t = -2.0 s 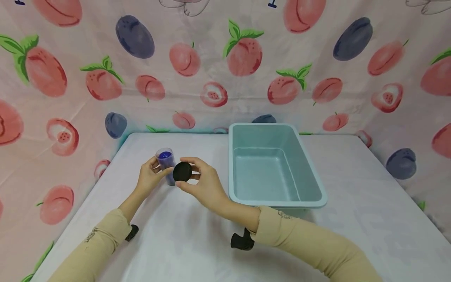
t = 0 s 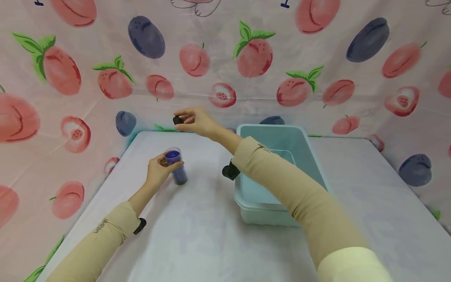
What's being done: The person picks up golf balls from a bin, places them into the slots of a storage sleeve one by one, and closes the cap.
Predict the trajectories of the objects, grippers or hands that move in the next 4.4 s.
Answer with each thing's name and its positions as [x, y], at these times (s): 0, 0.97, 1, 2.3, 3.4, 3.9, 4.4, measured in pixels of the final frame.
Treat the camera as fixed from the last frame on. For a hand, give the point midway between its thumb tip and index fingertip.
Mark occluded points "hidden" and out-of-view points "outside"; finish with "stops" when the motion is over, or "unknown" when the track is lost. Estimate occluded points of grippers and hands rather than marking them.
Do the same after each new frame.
black round cap: [178, 121] [169, 148] [169, 148] [168, 152] [172, 152] stops
left hand: [180, 157] [180, 158] [180, 158] [181, 160] [170, 157] [170, 162] [167, 162]
right hand: [176, 121] [167, 150] [166, 150] [171, 156] [187, 157] stops

